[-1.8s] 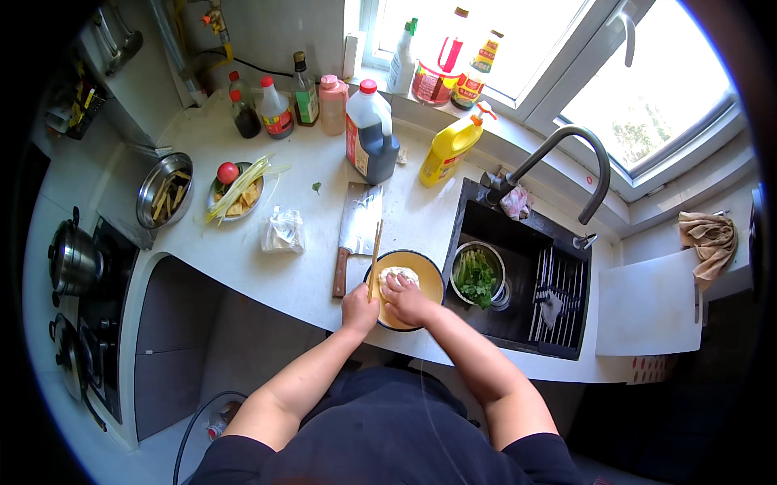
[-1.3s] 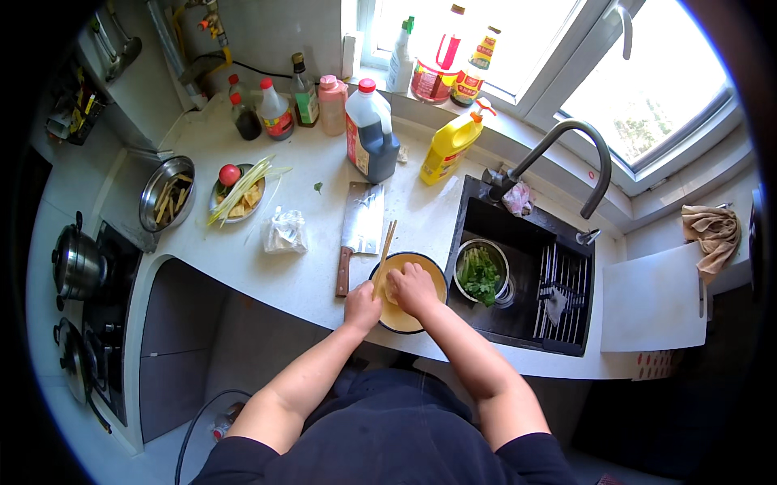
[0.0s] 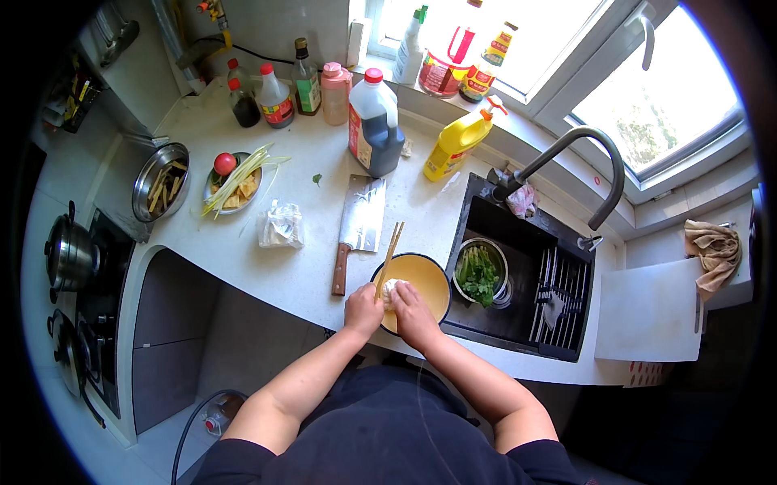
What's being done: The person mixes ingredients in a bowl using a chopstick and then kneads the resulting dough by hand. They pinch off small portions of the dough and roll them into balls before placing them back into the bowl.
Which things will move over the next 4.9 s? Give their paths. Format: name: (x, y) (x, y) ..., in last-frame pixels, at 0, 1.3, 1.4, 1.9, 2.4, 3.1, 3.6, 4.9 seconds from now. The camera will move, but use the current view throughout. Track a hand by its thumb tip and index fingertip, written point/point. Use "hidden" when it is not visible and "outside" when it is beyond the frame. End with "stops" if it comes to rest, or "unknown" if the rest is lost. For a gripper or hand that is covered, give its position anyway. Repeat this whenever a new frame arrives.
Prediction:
lump of white dough: (392, 292) (393, 294) (394, 294) (397, 293) (398, 294) (409, 299) (406, 294) (421, 297)
right hand: (398, 308)/(394, 289) (386, 320)/(396, 292) (394, 315)/(398, 293) (405, 308)/(399, 296) (395, 288)/(407, 287) (409, 306)/(414, 289) (416, 289)/(416, 284) (431, 292)/(440, 304)

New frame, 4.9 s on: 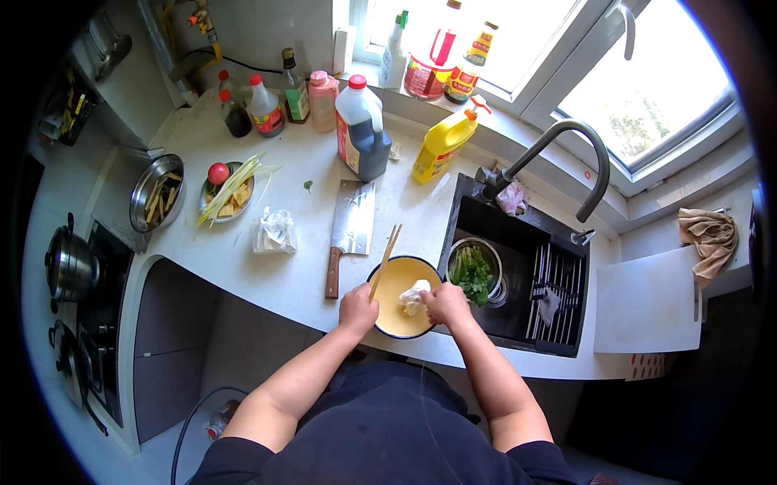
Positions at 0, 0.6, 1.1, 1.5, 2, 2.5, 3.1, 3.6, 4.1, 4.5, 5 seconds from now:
lump of white dough: (414, 297) (408, 301) (411, 292) (407, 305) (402, 298) (405, 307) (402, 294) (395, 296) (399, 298) (401, 296) (390, 296)
right hand: (423, 292)/(433, 303) (389, 319)/(405, 298) (415, 288)/(416, 278) (424, 299)/(421, 288) (409, 309)/(408, 309) (406, 293)/(409, 276) (406, 303)/(413, 285) (384, 322)/(394, 299) (387, 325)/(394, 300) (415, 288)/(418, 280) (390, 309)/(387, 309)

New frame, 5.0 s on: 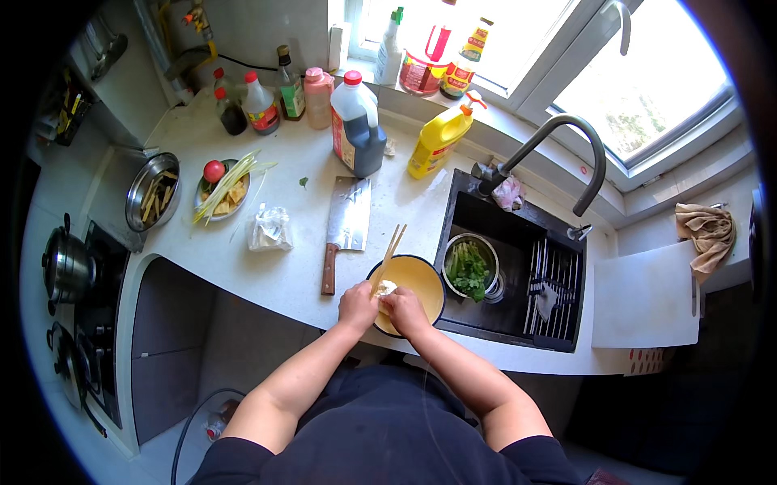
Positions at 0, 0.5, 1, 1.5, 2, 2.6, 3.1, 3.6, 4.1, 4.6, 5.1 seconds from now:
lump of white dough: (386, 292) (393, 294) (393, 310) (395, 300) (408, 303) (401, 285) (396, 281) (395, 295) (395, 313) (399, 297) (388, 302)
right hand: (386, 305)/(383, 305) (401, 278)/(401, 274) (398, 321)/(401, 320) (399, 293)/(402, 278) (412, 308)/(411, 290) (414, 303)/(405, 294) (393, 302)/(400, 281) (391, 292)/(397, 279) (398, 320)/(400, 309) (406, 291)/(417, 284) (391, 315)/(387, 305)

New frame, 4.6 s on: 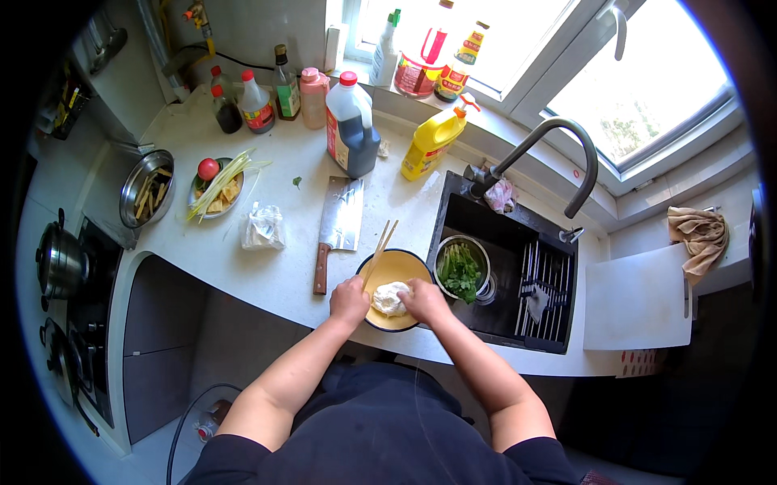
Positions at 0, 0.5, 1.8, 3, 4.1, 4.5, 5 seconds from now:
yellow bowl with dark rim: (395, 290) (395, 293) (398, 297) (391, 292) (392, 306) stops
right hand: (398, 292)/(409, 285) (383, 316)/(378, 306) (404, 309)/(405, 304) (396, 295)/(396, 299) (373, 304)/(378, 305) (390, 310)/(391, 311) (391, 308)/(390, 310)

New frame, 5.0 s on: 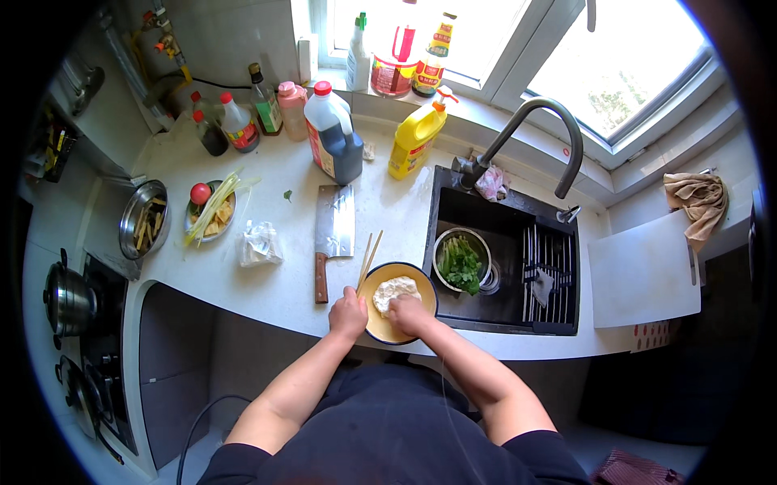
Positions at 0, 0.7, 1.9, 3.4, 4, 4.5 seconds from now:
lump of white dough: (396, 295) (384, 299) (380, 287) (389, 300) (398, 313) (397, 309)
pair of wooden chopsticks: (368, 261) hidden (372, 259) (381, 262) stops
right hand: (393, 308)/(393, 310) (383, 316)/(386, 313) (372, 294)/(380, 297) (396, 292)/(394, 293) (404, 328)/(404, 319) (381, 308)/(386, 310)

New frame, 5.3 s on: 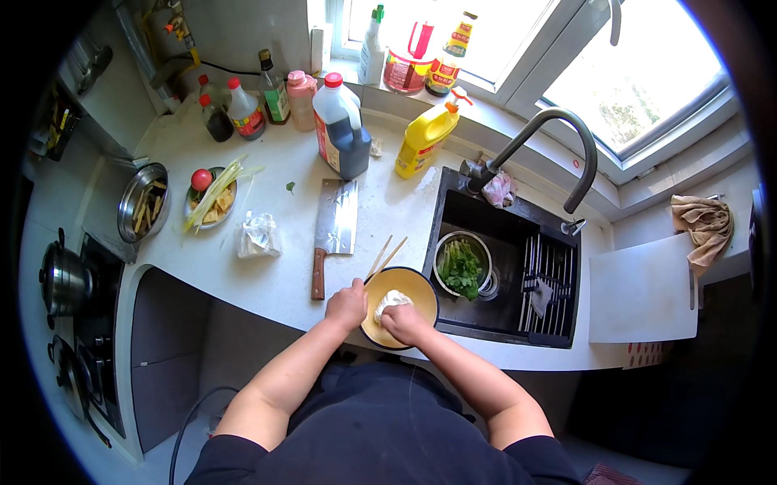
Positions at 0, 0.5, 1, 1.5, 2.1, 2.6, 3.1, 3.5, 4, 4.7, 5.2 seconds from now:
lump of white dough: (393, 306) (391, 300) (391, 295) (390, 307) (387, 309) (377, 303) (391, 300) (390, 293) (398, 296) (389, 296) (382, 296)
right hand: (385, 314)/(388, 318) (386, 307)/(387, 311) (377, 303)/(376, 305) (391, 289)/(394, 288) (401, 315)/(396, 309) (386, 302)/(389, 306) (395, 317)/(389, 317) (389, 301)/(386, 301) (374, 301)/(375, 299) (405, 296)/(403, 292) (401, 277)/(397, 271)

